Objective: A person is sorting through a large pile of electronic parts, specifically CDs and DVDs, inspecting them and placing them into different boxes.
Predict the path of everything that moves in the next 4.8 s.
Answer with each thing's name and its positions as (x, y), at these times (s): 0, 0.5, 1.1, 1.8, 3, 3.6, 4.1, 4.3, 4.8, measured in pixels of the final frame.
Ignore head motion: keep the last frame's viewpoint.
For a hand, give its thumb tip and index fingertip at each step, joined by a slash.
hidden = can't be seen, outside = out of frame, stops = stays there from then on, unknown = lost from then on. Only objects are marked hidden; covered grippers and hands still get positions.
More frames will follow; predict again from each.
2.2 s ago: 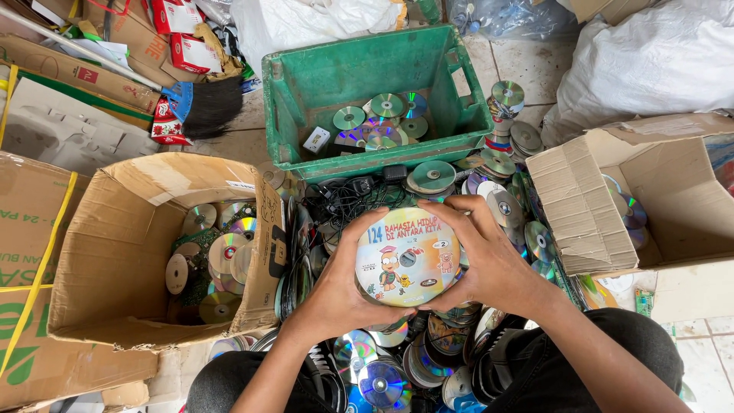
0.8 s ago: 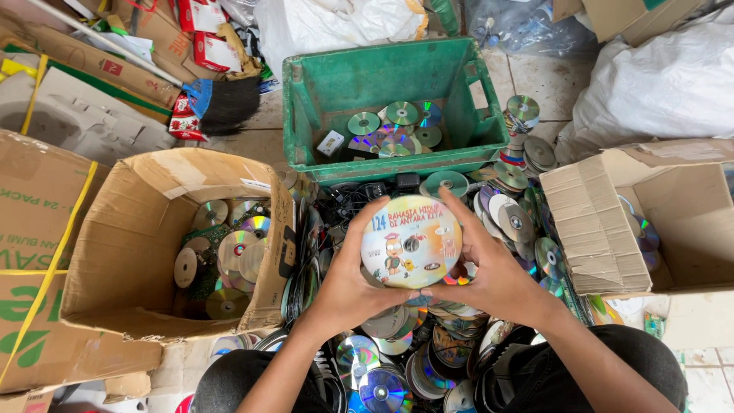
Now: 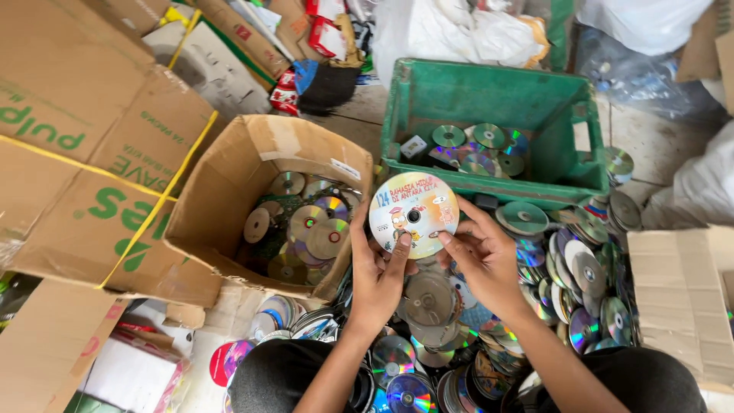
cartoon CD labeled 124 Rahasia Hidup: (414, 216) (320, 210) (295, 233) stops
Hotel Ciputra Jakarta CD: hidden hidden hidden hidden (463, 264) (466, 262) (460, 274) (462, 284) (460, 277)
left hand: (404, 237)/(367, 197) (291, 238)/(256, 230) (262, 228)/(271, 225) (446, 270)/(432, 263) (467, 267)/(442, 267) (466, 272)/(442, 267) (458, 290)/(438, 281) (449, 282)/(436, 274) (453, 289)/(432, 283)
right hand: (446, 237)/(455, 197) (323, 218)/(324, 199) (290, 210)/(287, 218) (448, 261)/(447, 256) (497, 280)/(496, 275) (484, 269)/(481, 264) (484, 276)/(482, 269) (482, 278)/(482, 267) (471, 289)/(471, 271)

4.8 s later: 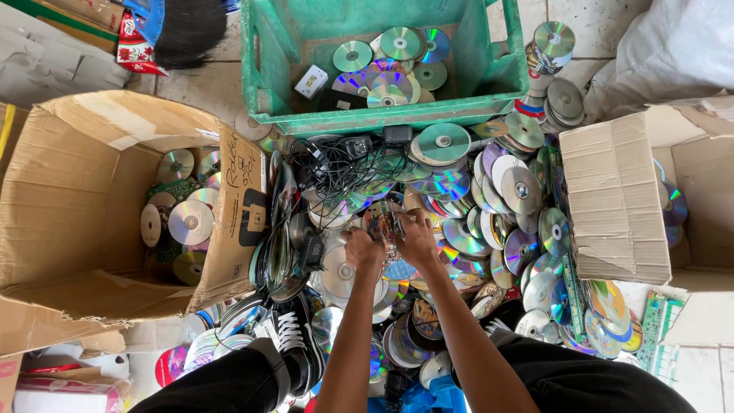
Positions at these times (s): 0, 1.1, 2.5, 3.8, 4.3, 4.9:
Hotel Ciputra Jakarta CD: (385, 224) (376, 234) (352, 211) (363, 366) (360, 357) (360, 355)
left hand: (382, 237)/(359, 236) (356, 223)/(356, 233) (363, 214)/(352, 207) outside/(333, 258) outside/(330, 256) outside/(333, 254)
right hand: (397, 234)/(395, 214) (385, 266)/(392, 219) (352, 253)/(369, 167) (392, 363)/(446, 253) (387, 365)/(447, 248) (384, 370)/(448, 251)

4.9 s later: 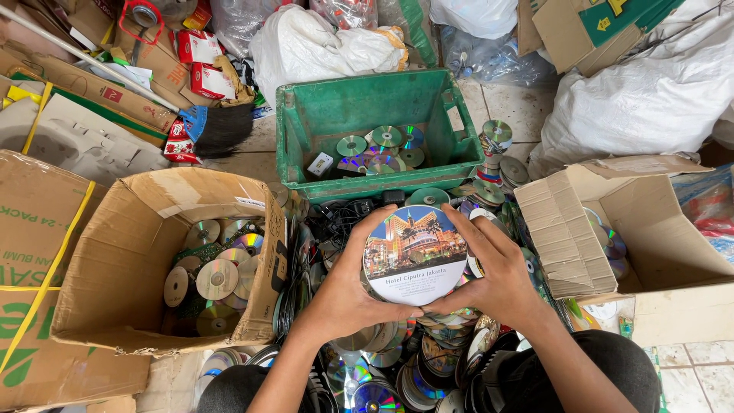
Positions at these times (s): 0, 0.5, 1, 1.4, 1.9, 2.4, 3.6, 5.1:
Hotel Ciputra Jakarta CD: (414, 255) (414, 256) (413, 254) (411, 251) (404, 231) (390, 191) (375, 161) (375, 161)
left hand: (418, 313)/(391, 210) (418, 311)/(392, 212) (418, 310)/(390, 210) (417, 306)/(389, 207) (408, 245)/(375, 179) (393, 187)/(380, 179) (372, 165)/(378, 167) (372, 302)/(367, 288)
right hand: (420, 307)/(452, 210) (419, 302)/(453, 211) (418, 302)/(451, 210) (419, 300)/(449, 207) (426, 246)/(438, 184) (400, 188)/(404, 180) (399, 161)/(389, 166) (390, 282)/(388, 274)

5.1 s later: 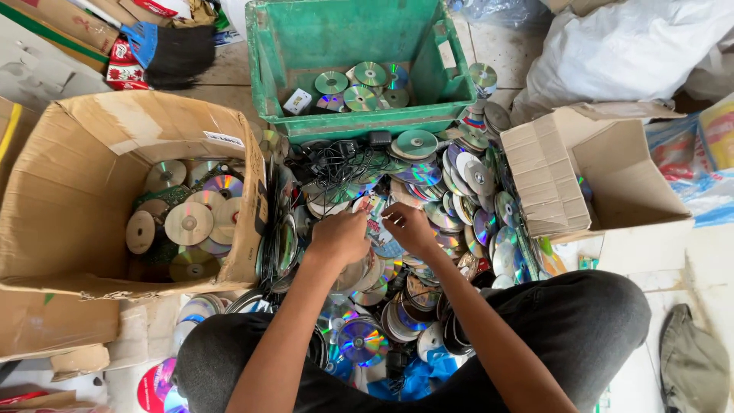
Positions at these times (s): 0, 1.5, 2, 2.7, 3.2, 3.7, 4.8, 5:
Little Lulu CD: (374, 220) (368, 210) (372, 196) (455, 234) (440, 215) (449, 234) (447, 211) (450, 210)
left hand: (368, 241)/(360, 228) (360, 214)/(349, 204) (366, 194)/(357, 185) (461, 235)/(451, 186) (447, 231)/(419, 175) (454, 242)/(435, 199) (461, 264)/(417, 162) (463, 277)/(419, 160)
right hand: (382, 223)/(380, 215) (365, 248)/(375, 202) (370, 234)/(377, 171) (454, 297)/(481, 166) (480, 266)/(511, 155) (486, 191)/(487, 177) (444, 267)/(475, 154) (447, 271)/(485, 150)

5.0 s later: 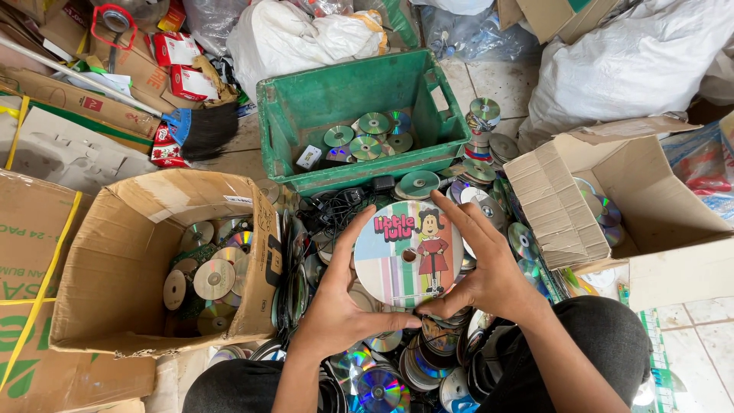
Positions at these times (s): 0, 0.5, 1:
Little Lulu CD: (408, 254) (405, 245) (396, 243)
left hand: (416, 320)/(372, 210) (411, 302)/(363, 207) (403, 289)/(354, 204)
right hand: (417, 313)/(439, 193) (424, 302)/(442, 191) (419, 279)/(433, 191)

